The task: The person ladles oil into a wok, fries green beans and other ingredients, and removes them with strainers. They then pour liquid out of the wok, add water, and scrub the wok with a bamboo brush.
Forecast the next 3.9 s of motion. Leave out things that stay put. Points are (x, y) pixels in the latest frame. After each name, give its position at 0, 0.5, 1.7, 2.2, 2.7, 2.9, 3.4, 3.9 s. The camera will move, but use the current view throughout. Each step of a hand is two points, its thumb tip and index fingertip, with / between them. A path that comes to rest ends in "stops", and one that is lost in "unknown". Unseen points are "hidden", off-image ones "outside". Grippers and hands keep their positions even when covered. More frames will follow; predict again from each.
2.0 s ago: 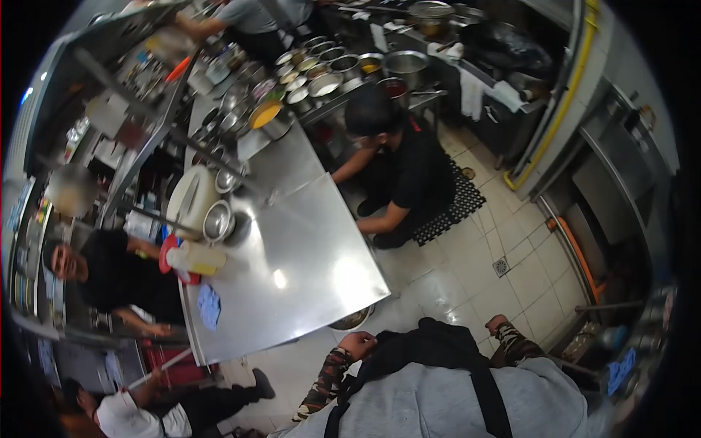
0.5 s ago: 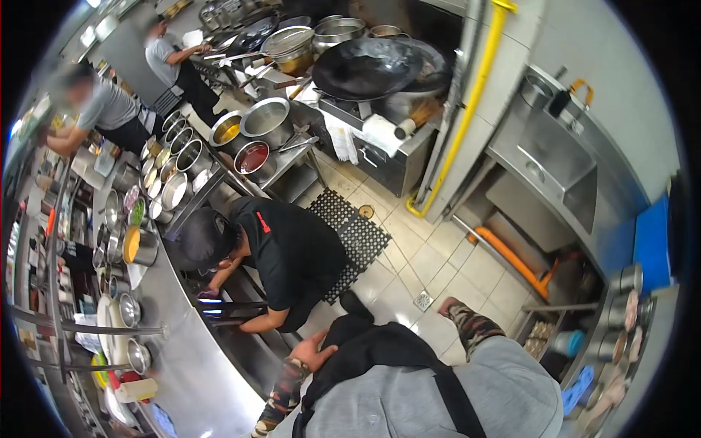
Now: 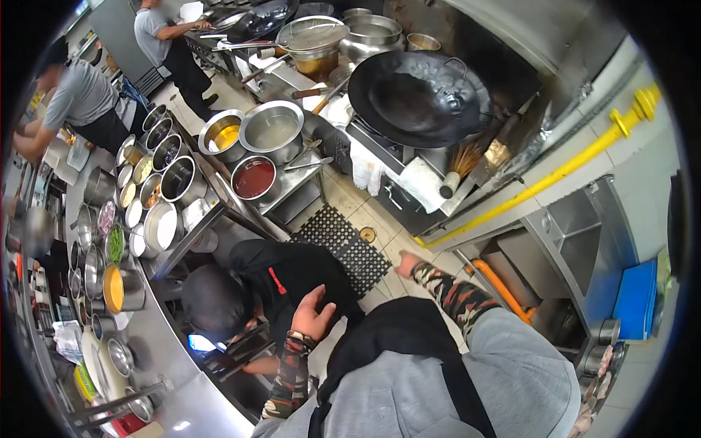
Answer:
large black wok: (418, 99) (418, 99) (440, 76) (431, 81) stops
orange lighter: (20, 269) (20, 269) (20, 269) (20, 269) hidden hidden (151, 61) (470, 129)
left hand: (334, 308)/(324, 290) (338, 266)/(330, 256) (426, 98)/(424, 91) (144, 87)/(134, 82) unknown
right hand: (394, 270)/(401, 253) (384, 207)/(396, 193) (390, 129)/(384, 135) (345, 126)/(343, 135) (298, 143)/(306, 145) (296, 148)/(303, 150) (239, 85)/(237, 87) (458, 127)/(470, 126)

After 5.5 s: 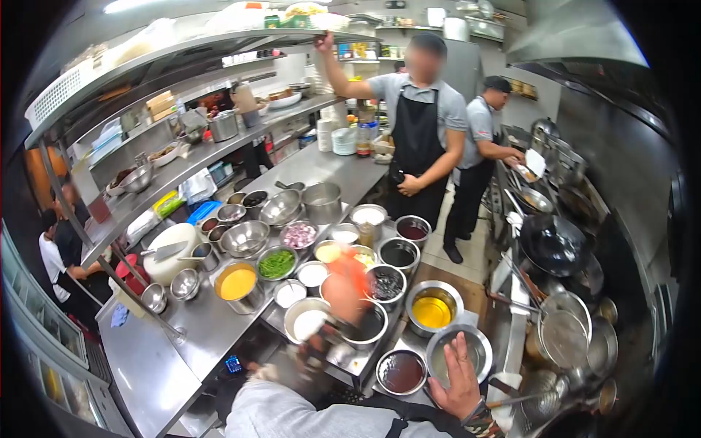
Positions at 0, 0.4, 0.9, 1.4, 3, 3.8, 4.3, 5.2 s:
orange lighter: (350, 272) (187, 156) (189, 161) (189, 161) (189, 161) (189, 161) (189, 161) hidden
steel ladle with wooden handle: (531, 397) (531, 397) (531, 397) (531, 397) (587, 403) (596, 394) (605, 378) (572, 356)
fine mesh strainer with wire handle: (564, 337) (564, 337) (564, 337) (564, 337) (564, 337) (564, 337) (564, 337) (577, 269)
wide steel strainer with wooden handle: (565, 324) (565, 324) (565, 324) (565, 324) (565, 324) (565, 324) (567, 321) (571, 279)
left hand: (347, 256)/(355, 256) (187, 163)/(185, 160) (203, 154)/(198, 152) unknown
right hand: (435, 379)/(451, 343) (421, 362)/(426, 342) (440, 388)/(446, 378) unknown

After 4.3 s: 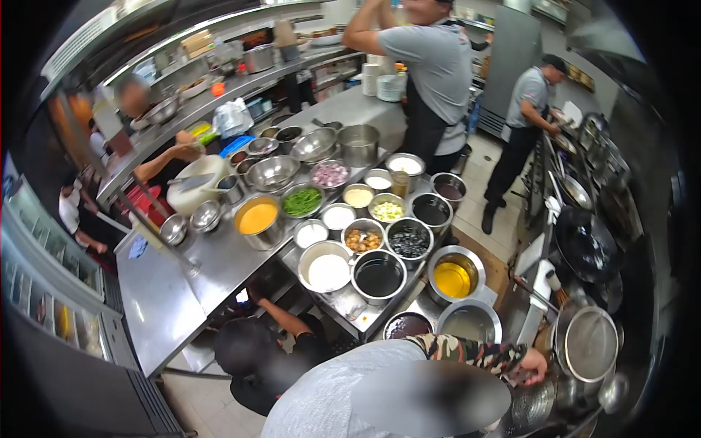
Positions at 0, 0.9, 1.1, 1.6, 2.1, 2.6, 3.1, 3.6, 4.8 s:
large black wok: outside outside outside outside outside outside outside (592, 426) (592, 426)
steel ladle with wooden handle: (589, 418) (576, 378) (577, 380) (601, 353) (630, 339) hidden hidden (645, 362) (621, 274)
fine mesh strainer with wire handle: (592, 344) (606, 285) (604, 283) (601, 250) (608, 251) (629, 243) (629, 243) (620, 252) (625, 202)
wide steel strainer with wooden handle: (578, 337) (595, 293) (593, 289) (593, 257) (603, 258) (622, 244) (622, 244) (612, 253) (619, 204)
left hand: (544, 378)/(540, 379) (558, 335)/(555, 336) (557, 331)/(553, 333) (564, 293)/(561, 295) (575, 277)/(573, 281) (620, 372)/(624, 370) outside/(580, 437) (583, 258)/(581, 264) (591, 227)/(588, 229)
right hand: (559, 436)/outside (567, 398)/(563, 402) (571, 401)/(567, 400) (595, 386)/(591, 381) (619, 380)/(617, 371) unknown

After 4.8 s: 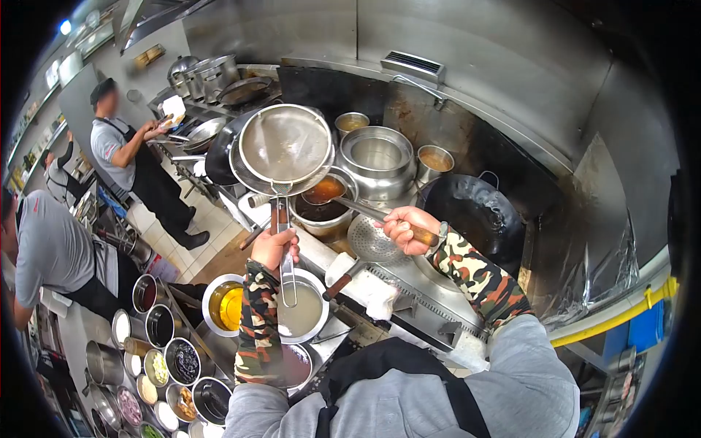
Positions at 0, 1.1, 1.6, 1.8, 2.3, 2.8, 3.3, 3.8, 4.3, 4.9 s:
steel ladle with wooden handle: (364, 209) (504, 255) (470, 218) (406, 205) (353, 211) (372, 218) (409, 223) (483, 242) (494, 231) (360, 204)
fine mesh strainer with wire handle: (285, 143) (335, 182) (323, 156) (306, 141) (291, 147) (289, 151) (294, 154) (327, 177) (327, 174) (296, 135)
wide steel strainer with wooden handle: (282, 154) (330, 191) (322, 168) (306, 154) (292, 160) (289, 162) (295, 166) (326, 187) (326, 183) (296, 149)
left hand: (292, 228)/(291, 231) (315, 237)/(335, 245) (323, 232)/(322, 235) (317, 222)/(311, 226) (302, 225)/(296, 229) (303, 228)/(298, 230) (308, 231)/(306, 231) (324, 242)/(330, 247) (327, 240)/(329, 243) (314, 227)/(307, 225)
right hand: (388, 217)/(381, 223) (507, 284)/(507, 285) (487, 255)/(479, 246) (433, 241)/(428, 239) (361, 216)/(368, 217) (388, 228)/(382, 232) (438, 241)/(426, 243) (507, 269)/(496, 265) (502, 276)/(504, 263) (380, 224)/(382, 223)

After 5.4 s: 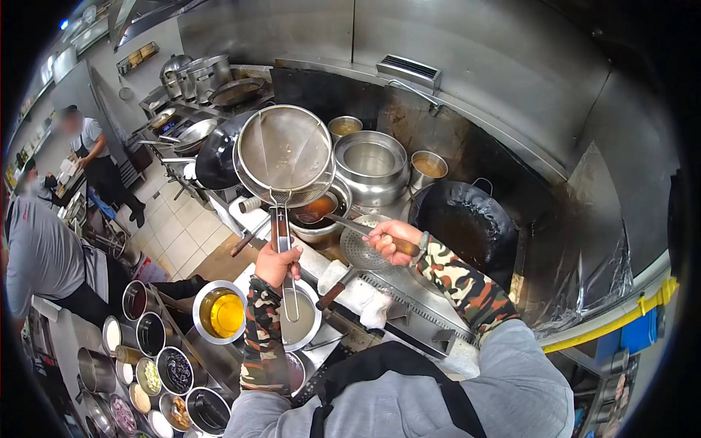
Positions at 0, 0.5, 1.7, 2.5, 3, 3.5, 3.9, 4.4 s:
steel ladle with wooden handle: (353, 226) (389, 236) (477, 230) (343, 219) (365, 223) (452, 248) (509, 274) (469, 235)
fine mesh strainer with wire handle: (285, 148) (283, 159) (308, 175) (279, 151) (278, 147) (313, 184) (312, 187) (314, 193)
wide steel strainer with wooden handle: (284, 163) (284, 171) (309, 186) (278, 165) (277, 161) (311, 194) (309, 201) (309, 201)
left hand: (300, 248)/(292, 242) (302, 249)/(299, 246) (316, 251)/(315, 252) (290, 247)/(282, 241) (285, 236)/(279, 232) (314, 256)/(311, 256) (280, 297)/(280, 296) (296, 426)/(283, 419)
right hand: (370, 232)/(375, 235) (418, 250)/(406, 253) (486, 272)/(482, 261) (355, 228)/(362, 228) (391, 241)/(381, 244) (483, 278)/(467, 274) (516, 300)/(514, 297) (460, 266)/(459, 259)

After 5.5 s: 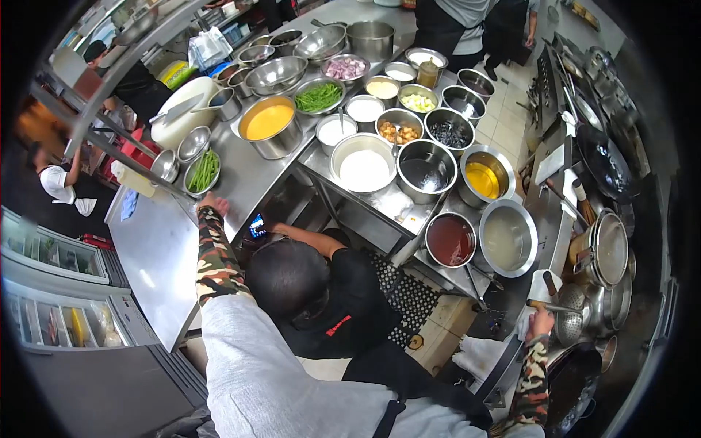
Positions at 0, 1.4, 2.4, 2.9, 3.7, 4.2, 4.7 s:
small steel bowl: (202, 174) (592, 380) (539, 213) (206, 228) (217, 158) stops
bunch of green beans: (203, 172) (579, 368) (556, 393) stops
left hand: (208, 188)/(212, 194) (597, 375)/(595, 369) (538, 238)/(532, 235) (213, 242)/(208, 240) (215, 198)/(201, 182) (485, 425)/(502, 406) (523, 362)/(523, 358)
right hand: (539, 306)/(545, 302) outside (470, 437)/(475, 430) (466, 409)/(472, 401) (472, 411)/(475, 404) (484, 420)/(486, 413) (521, 362)/(524, 351)

